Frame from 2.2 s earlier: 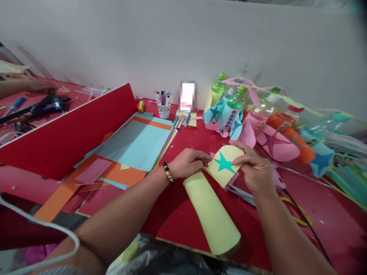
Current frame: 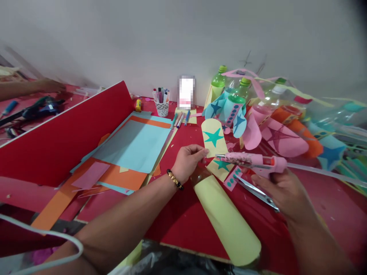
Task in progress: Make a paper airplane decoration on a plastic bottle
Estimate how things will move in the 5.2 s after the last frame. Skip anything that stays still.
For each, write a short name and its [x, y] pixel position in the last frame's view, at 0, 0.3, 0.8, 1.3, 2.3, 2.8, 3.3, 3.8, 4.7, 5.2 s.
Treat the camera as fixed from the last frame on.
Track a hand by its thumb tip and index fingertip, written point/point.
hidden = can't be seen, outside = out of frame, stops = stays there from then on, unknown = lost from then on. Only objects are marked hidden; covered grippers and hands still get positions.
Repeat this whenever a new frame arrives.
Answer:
pink hot glue gun: [257, 162] [247, 165] [244, 167] [244, 167] [252, 166] [258, 163] [263, 162] [263, 160] [251, 166] [245, 168]
right hand: [250, 175]/[247, 166] [245, 177]/[242, 167] [244, 177]/[243, 172] [245, 178]/[243, 171] [250, 177]/[249, 162] [254, 175]/[254, 173] [258, 172]/[258, 167] [259, 172]/[258, 163] [248, 177]/[246, 162] [244, 180]/[241, 164]

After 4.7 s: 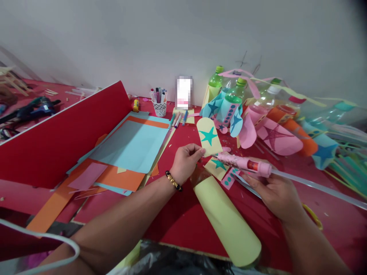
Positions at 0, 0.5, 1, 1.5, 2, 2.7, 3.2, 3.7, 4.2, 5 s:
yellow paper wing with teal star: [209, 137] [210, 137] [209, 136] [210, 137] [214, 140] [228, 146] [230, 148] [219, 155] [217, 158] [216, 162]
plastic bottle wrapped in yellow paper: [224, 216] [224, 216] [224, 216] [224, 216] [224, 216] [224, 216] [224, 209] [220, 200] stops
pink hot glue gun: [247, 164] [241, 166] [266, 157] [275, 163] [275, 169] stops
left hand: [208, 149]/[204, 157] [208, 149]/[204, 157] [207, 148]/[203, 156] [208, 148]/[202, 156] [211, 151]/[205, 158] [216, 159]/[214, 162] [199, 200]/[207, 173] [195, 204]/[201, 168] [192, 203]/[201, 168] [193, 205]/[203, 172]
right hand: [244, 175]/[242, 161] [240, 178]/[237, 163] [261, 170]/[264, 168] [272, 170]/[277, 172] [273, 160]/[272, 164] [232, 155]/[230, 154] [233, 157]/[233, 161] [222, 164]/[225, 173] [220, 167]/[224, 176] [218, 170]/[222, 183]

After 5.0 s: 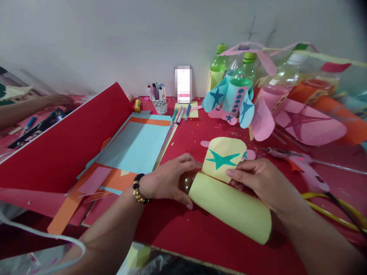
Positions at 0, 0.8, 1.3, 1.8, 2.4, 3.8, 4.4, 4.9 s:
right hand: [225, 170]/[231, 184] [227, 173]/[233, 186] [227, 174]/[234, 187] [226, 177]/[232, 186] [226, 174]/[220, 179] [226, 173]/[218, 171] stops

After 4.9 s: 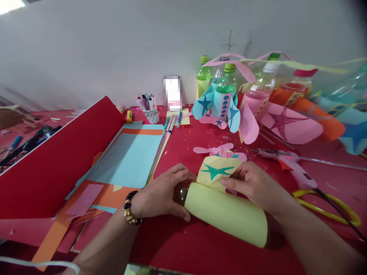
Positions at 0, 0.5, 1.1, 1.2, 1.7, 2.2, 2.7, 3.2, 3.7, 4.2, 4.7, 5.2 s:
yellow paper wing with teal star: [216, 172] [215, 168] [221, 168] [221, 168] [221, 167] [220, 164] [219, 164] [219, 165] [214, 166] [211, 169] stops
plastic bottle wrapped in yellow paper: [221, 212] [222, 213] [225, 211] [224, 210] [225, 209] [225, 207] [225, 208] [226, 208] [224, 201] [222, 199] stops
left hand: [194, 223]/[197, 183] [193, 225]/[195, 185] [196, 218]/[199, 183] [196, 216]/[199, 183] [196, 211]/[200, 182] [197, 212]/[200, 180] [196, 209]/[208, 174] [197, 208]/[207, 178] [196, 204]/[205, 175] [194, 204]/[203, 174] stops
right hand: [217, 182]/[209, 179] [218, 175]/[207, 170] [222, 175]/[214, 177] [222, 175]/[218, 181] [223, 173]/[218, 179] [223, 168]/[226, 183] [222, 170]/[218, 179] [218, 172]/[219, 181] [232, 164]/[228, 160] [225, 184]/[218, 189] [223, 196]/[213, 190] [224, 193]/[213, 185]

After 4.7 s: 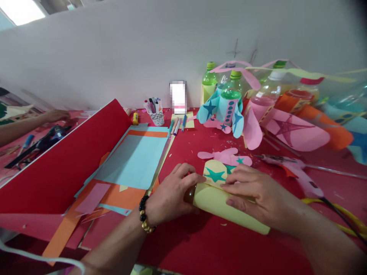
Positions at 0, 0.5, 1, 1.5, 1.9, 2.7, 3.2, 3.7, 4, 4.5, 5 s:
yellow paper wing with teal star: [216, 174] [215, 172] [214, 172] [219, 172] [204, 165] [176, 161] [185, 160] [194, 161] [197, 159] [194, 157] [193, 152]
yellow paper wing with teal star: hidden hidden hidden [235, 176] [235, 176] [229, 179] [248, 172] outside [236, 242] outside [232, 264]
plastic bottle wrapped in yellow paper: [225, 205] [225, 204] [226, 206] [229, 212] [214, 211] [186, 192] [197, 201] [197, 204] [198, 200] [202, 189] [194, 173]
left hand: [198, 210]/[207, 181] [197, 210]/[206, 180] [199, 211]/[208, 184] [200, 221]/[207, 179] [186, 216]/[187, 174] [167, 205]/[162, 178] [172, 205]/[176, 195] [174, 204]/[184, 195] [176, 199]/[187, 188] [188, 199]/[189, 178] [220, 194]/[213, 185]
right hand: [228, 200]/[218, 194] [228, 198]/[217, 190] [224, 201]/[212, 192] [250, 154]/[241, 155] [247, 155]/[242, 155] [231, 179]/[230, 183] [265, 155]/[263, 147] [263, 193]/[258, 192] [244, 191]/[237, 175] [223, 198]/[219, 195] [222, 192]/[220, 187]

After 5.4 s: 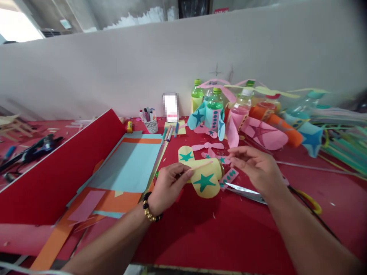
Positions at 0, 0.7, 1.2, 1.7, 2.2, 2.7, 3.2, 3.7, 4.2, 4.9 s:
yellow paper wing with teal star: [205, 180] [192, 178] [179, 184] [176, 186] [178, 183] [179, 185] [179, 184] [181, 185] [182, 183] [182, 182]
pink hot glue gun: [283, 180] [269, 164] [258, 168] [245, 180] [240, 189] [234, 189] [231, 189] [230, 188] [233, 185] [231, 184]
left hand: [193, 171]/[193, 178] [186, 166]/[182, 178] [188, 168]/[187, 180] [187, 171]/[188, 179] [188, 171]/[188, 181] [189, 172]/[190, 181] [189, 173]/[190, 181] [189, 173]/[190, 181] [188, 172]/[189, 180] [188, 170]/[187, 181]
right hand: [230, 160]/[228, 153] [268, 172]/[270, 173] [263, 175]/[259, 172] [240, 189]/[244, 174] [236, 198]/[236, 178] [233, 199]/[232, 178] [231, 196]/[230, 177] [230, 195]/[231, 177] [232, 190]/[232, 174] [234, 191]/[233, 172]

